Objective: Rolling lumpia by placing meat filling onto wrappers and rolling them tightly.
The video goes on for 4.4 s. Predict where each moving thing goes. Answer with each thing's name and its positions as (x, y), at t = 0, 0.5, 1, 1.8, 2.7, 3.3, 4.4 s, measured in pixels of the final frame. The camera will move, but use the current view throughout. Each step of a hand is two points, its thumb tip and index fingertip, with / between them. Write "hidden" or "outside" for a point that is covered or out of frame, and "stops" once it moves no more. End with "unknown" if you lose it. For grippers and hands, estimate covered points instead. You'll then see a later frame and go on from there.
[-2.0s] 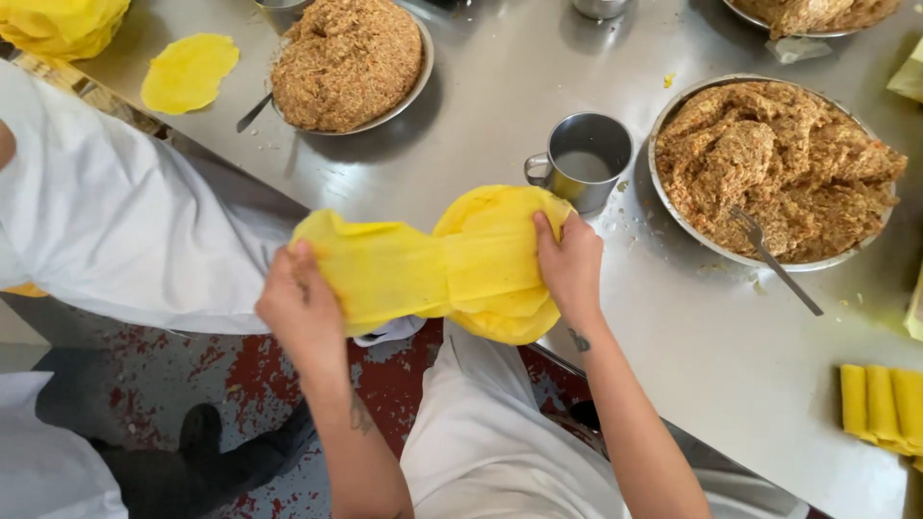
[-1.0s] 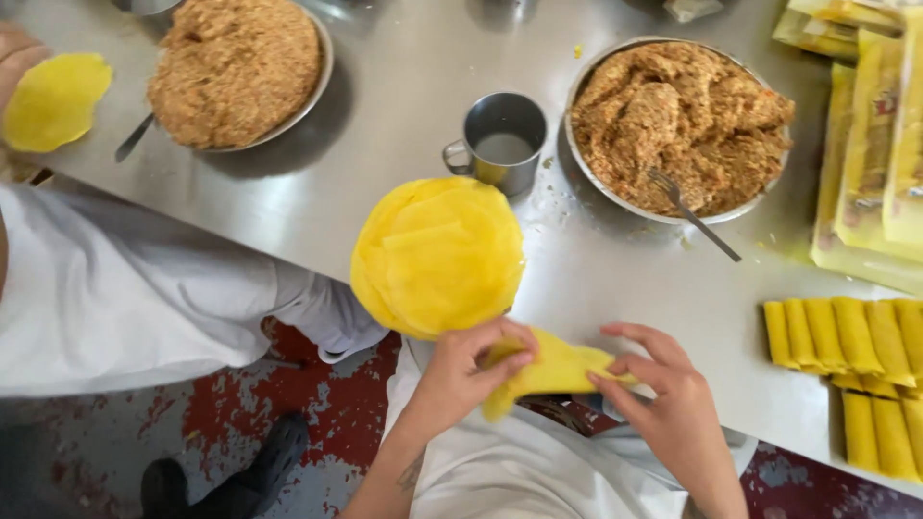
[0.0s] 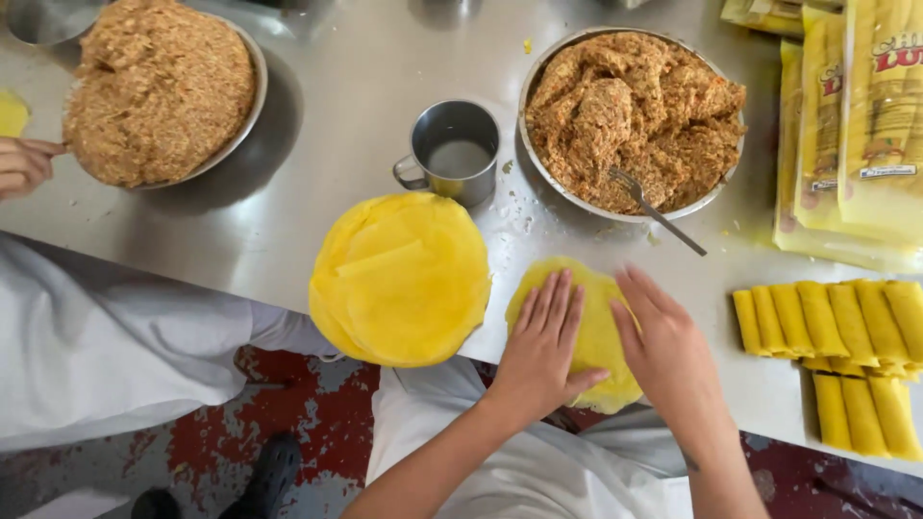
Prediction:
yellow lumpia wrapper: (580, 334) (589, 330) (590, 327) stops
metal fork: (656, 212) (656, 212) (656, 212) (660, 193) (669, 200) (652, 361) (681, 204)
left hand: (607, 370)/(578, 287) (610, 386)/(580, 288) (596, 379)/(547, 298) (595, 375)/(548, 295) (597, 375)/(547, 294) (553, 379)/(563, 307) (591, 373)/(584, 366)
right hand: (618, 312)/(621, 280) (414, 163)/(467, 180) (616, 292)/(608, 244) (689, 205)/(685, 200) (683, 216)/(663, 191) (680, 382)/(667, 367) (719, 231)/(688, 207)

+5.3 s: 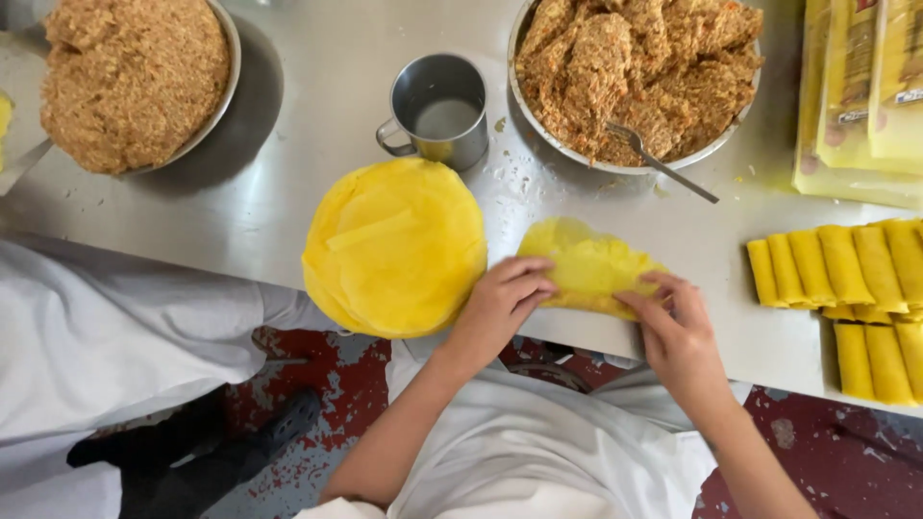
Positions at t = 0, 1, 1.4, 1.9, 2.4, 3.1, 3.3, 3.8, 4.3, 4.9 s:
yellow lumpia wrapper: (591, 274) (592, 273) (594, 274) (587, 273) (593, 259) (604, 233) (610, 223) (611, 336) (624, 372) (842, 360)
left hand: (549, 293)/(555, 279) (530, 299)/(521, 300) (592, 327)/(591, 303) (578, 309)/(582, 292) (580, 273)/(588, 265) (581, 225)/(595, 217) (595, 224)/(602, 212) (575, 344)/(590, 323) (587, 371)/(596, 350) (450, 290)/(449, 271)
right hand: (640, 307)/(620, 294) (653, 304)/(666, 318) (617, 316)/(632, 295) (602, 314)/(599, 288) (606, 286)/(608, 257) (633, 234)/(618, 225) (625, 226)/(618, 213) (618, 351)/(609, 320) (606, 397)/(607, 327) (825, 380)/(903, 348)

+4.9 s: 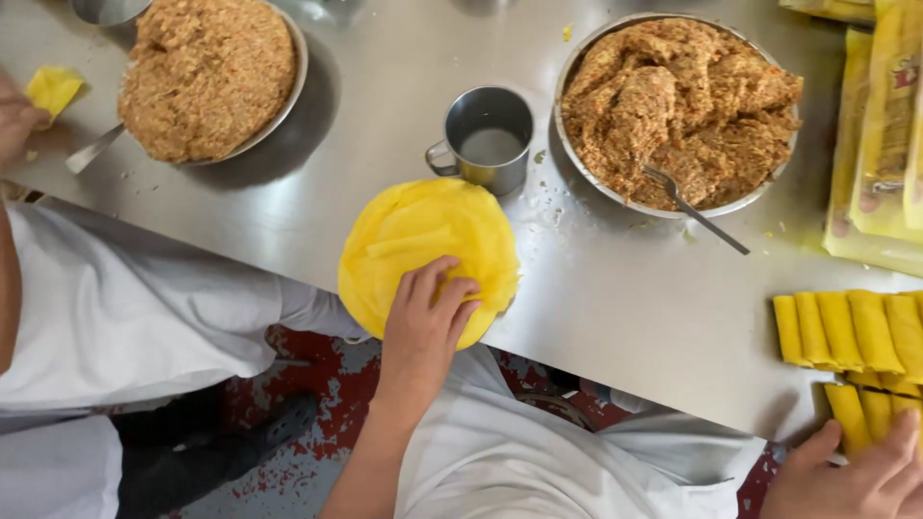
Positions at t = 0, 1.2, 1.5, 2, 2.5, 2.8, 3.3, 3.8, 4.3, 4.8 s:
yellow lumpia wrapper: (428, 262) (631, 412) (587, 390) (564, 396) (616, 340) (618, 340) (608, 342) (615, 333) (628, 339) (635, 340)
metal fork: (695, 212) (695, 212) (695, 212) (695, 212) (695, 212) (695, 212) (695, 212) (695, 212) (695, 212) (694, 127)
left hand: (473, 307)/(475, 290) (599, 405)/(600, 386) (584, 347)/(585, 331) (570, 394)/(577, 373) (577, 300)/(591, 267) (612, 343)/(595, 282) (613, 373)/(592, 290) (602, 376)/(574, 294) (606, 365)/(582, 292) (616, 345)/(606, 295)
right hand: (830, 440)/(909, 414) (642, 419)/(654, 377) (643, 406)/(636, 390) (631, 421)/(633, 399) (667, 324)/(665, 295) (667, 330)/(665, 302) (451, 139)/(492, 141) (612, 332)/(609, 275) (655, 272)/(647, 257) (718, 147)/(684, 134)

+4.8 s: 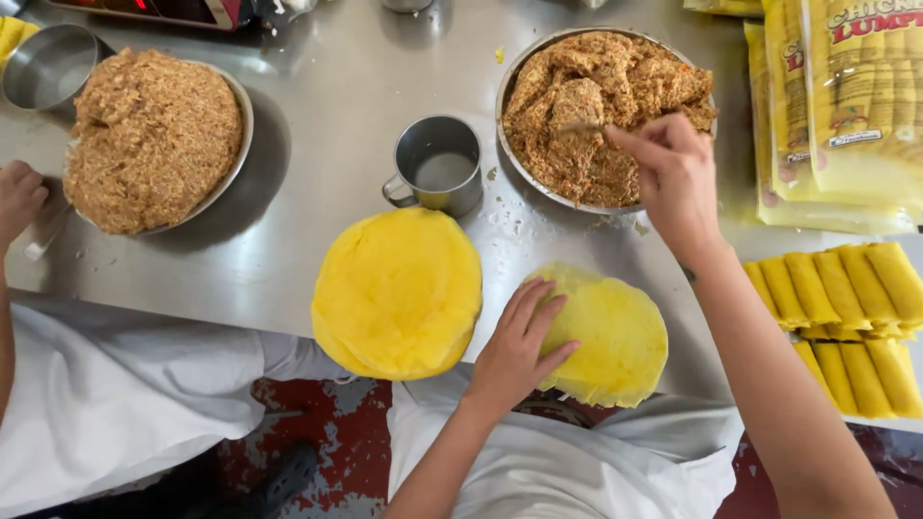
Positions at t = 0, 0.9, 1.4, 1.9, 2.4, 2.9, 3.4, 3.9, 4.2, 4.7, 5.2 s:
yellow lumpia wrapper: (597, 336) (591, 334) (583, 337) (585, 340) (585, 337) (578, 342) (594, 313) (583, 318) (582, 319) (580, 311) (579, 309)
metal fork: (611, 131) (620, 202) (637, 359) (649, 343) (580, 181) (629, 369) (626, 195) (628, 208) stops
dollop of meat filling: hidden (584, 189) (580, 364) (580, 364) (580, 364) (572, 372) hidden hidden hidden hidden hidden
left hand: (580, 344)/(564, 298) (576, 348)/(558, 300) (533, 381)/(560, 320) (532, 389)/(559, 332) (546, 380)/(558, 334) (540, 389)/(546, 336) (573, 322)/(563, 314) (574, 376)/(586, 334) (572, 382)/(577, 346) (543, 333)/(560, 320) (549, 332)/(566, 315)
right hand: (641, 145)/(607, 137) (633, 222)/(620, 205) (673, 396)/(653, 370) (672, 347)/(661, 343) (576, 187)/(581, 182) (640, 381)/(642, 375) (628, 217)/(612, 181) (591, 374)/(595, 316) (595, 381)/(588, 326) (628, 349)/(606, 327) (604, 328)/(603, 333)

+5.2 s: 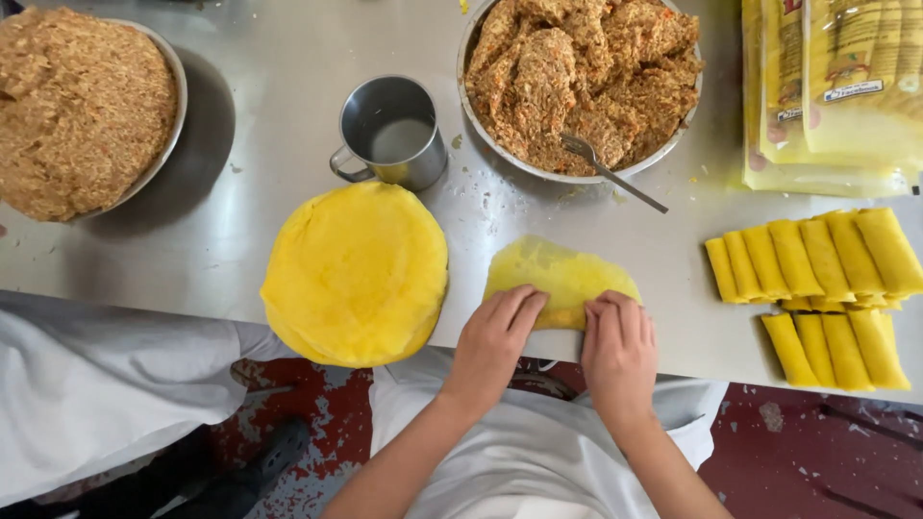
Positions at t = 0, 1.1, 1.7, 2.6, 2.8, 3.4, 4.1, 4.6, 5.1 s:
yellow lumpia wrapper: (562, 285) (550, 287) (554, 279) (555, 271) (559, 263) (560, 252) (568, 343) (575, 333) (830, 351)
left hand: (532, 310)/(548, 292) (561, 342)/(553, 304) (544, 292)/(552, 276) (553, 272)/(559, 267) (555, 242)/(557, 238) (551, 240)/(552, 233) (541, 350)/(554, 326) (544, 335)/(549, 311) (601, 359)/(607, 288)
right hand: (589, 304)/(588, 310) (564, 342)/(561, 320) (581, 285)/(572, 275) (579, 273)/(571, 270) (575, 246)/(569, 232) (582, 246)/(574, 237) (583, 353)/(569, 327) (577, 350)/(575, 291) (808, 369)/(874, 345)

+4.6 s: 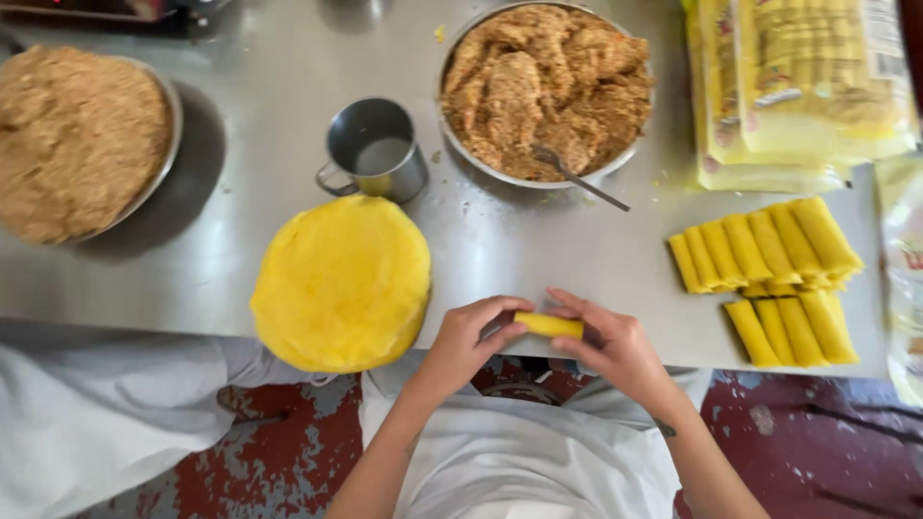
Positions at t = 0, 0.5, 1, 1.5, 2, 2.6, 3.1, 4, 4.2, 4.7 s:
yellow lumpia wrapper: (548, 324) (783, 331) (777, 347) stops
yellow lumpia wrapper: hidden (348, 283) (353, 290) (354, 283) (354, 283) (283, 259) (134, 280) outside outside (483, 376)
left hand: (524, 332)/(528, 310) (577, 352)/(579, 285) (401, 324)/(383, 296) (359, 277)/(351, 274) (395, 263)/(375, 254) (158, 222)/(172, 225) outside outside outside (434, 391)/(386, 282)
right hand: (557, 348)/(553, 291) (773, 355)/(827, 327) (591, 340)/(610, 310) (418, 355)/(418, 306) (376, 314)/(391, 281) (347, 325)/(371, 246) (340, 329)/(363, 251) (340, 325)/(363, 249) (346, 331)/(371, 253) (520, 385)/(482, 363)

